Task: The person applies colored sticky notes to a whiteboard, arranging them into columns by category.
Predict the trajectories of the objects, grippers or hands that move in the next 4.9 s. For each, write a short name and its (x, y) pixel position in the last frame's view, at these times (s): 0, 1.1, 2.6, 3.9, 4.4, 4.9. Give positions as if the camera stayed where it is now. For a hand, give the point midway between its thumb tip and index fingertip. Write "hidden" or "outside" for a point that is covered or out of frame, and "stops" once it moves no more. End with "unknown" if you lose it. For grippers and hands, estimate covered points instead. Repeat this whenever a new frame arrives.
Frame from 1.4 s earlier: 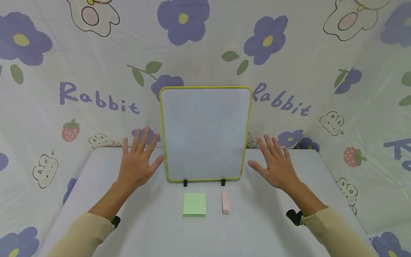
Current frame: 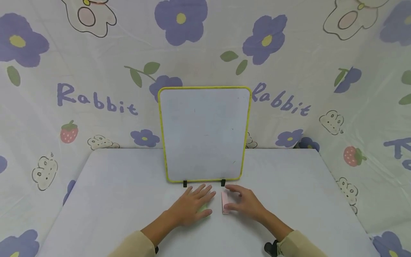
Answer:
narrow pink sticky note: (225, 202) (225, 202) (225, 199) (227, 188) (227, 178) (226, 155)
left hand: (216, 194) (222, 205) (226, 201) stops
right hand: (226, 190) (227, 194) (226, 191) (229, 182) (229, 172) (228, 152)

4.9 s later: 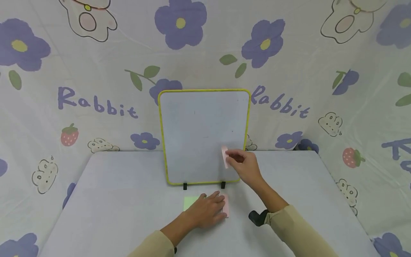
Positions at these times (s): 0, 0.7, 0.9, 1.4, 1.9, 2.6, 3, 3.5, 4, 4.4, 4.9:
narrow pink sticky note: (225, 157) (228, 131) (229, 127) (228, 123) stops
left hand: (228, 201) (228, 189) (229, 170) (222, 127) (226, 125) (225, 124) (224, 124) (225, 125) stops
right hand: (228, 154) (231, 130) (231, 125) (231, 121) (230, 120) (230, 122) (234, 121) (231, 124) (231, 125) (231, 128) (231, 129)

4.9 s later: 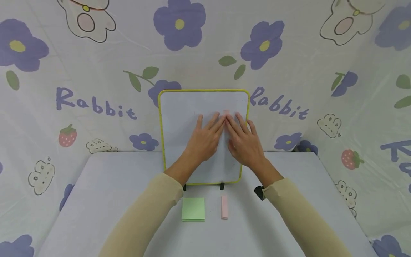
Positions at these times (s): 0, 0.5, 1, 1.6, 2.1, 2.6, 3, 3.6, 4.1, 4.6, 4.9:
left hand: (224, 129) (220, 134) (213, 161) (216, 189) (220, 200) (222, 205) stops
right hand: (230, 130) (232, 133) (233, 160) (228, 188) (227, 195) (226, 195) (227, 196) (228, 197) (229, 197) (229, 194) (229, 191)

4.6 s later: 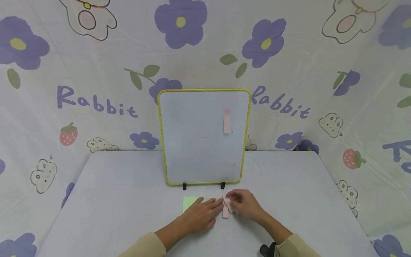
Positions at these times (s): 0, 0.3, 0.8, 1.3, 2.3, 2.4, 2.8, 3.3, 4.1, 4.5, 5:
narrow pink sticky note: (228, 204) (229, 202) (230, 180) (228, 166) (226, 154) stops
right hand: (230, 193) (230, 190) (231, 174) (230, 161) (229, 150) (229, 150) (229, 150) (229, 150) (228, 150) (229, 150) (230, 153)

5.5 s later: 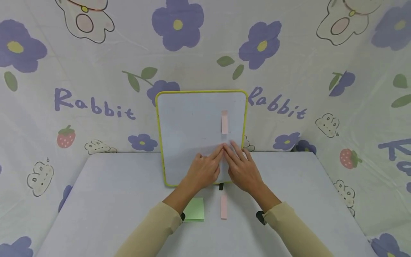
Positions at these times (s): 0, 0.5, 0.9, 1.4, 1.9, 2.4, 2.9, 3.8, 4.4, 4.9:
left hand: (223, 154) (223, 154) (224, 154) (223, 155) (223, 156) (223, 157) (221, 160) (189, 194) (186, 206) (186, 206)
right hand: (228, 154) (229, 155) (230, 155) (229, 155) (228, 159) (228, 160) (228, 162) (207, 192) (203, 205) (204, 204)

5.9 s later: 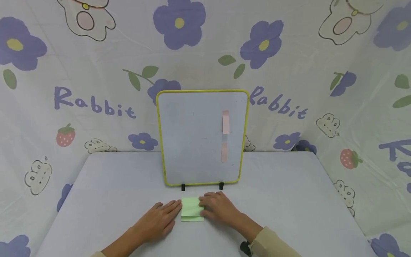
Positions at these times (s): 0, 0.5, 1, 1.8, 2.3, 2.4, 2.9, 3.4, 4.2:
square green sticky note: (193, 207) (193, 205) (193, 204) (192, 201) (191, 201) (191, 200) (193, 190) (194, 169) (202, 127)
right hand: (204, 201) (204, 199) (202, 195) (202, 193) (202, 191) (202, 189) (202, 183) (204, 164) (213, 128)

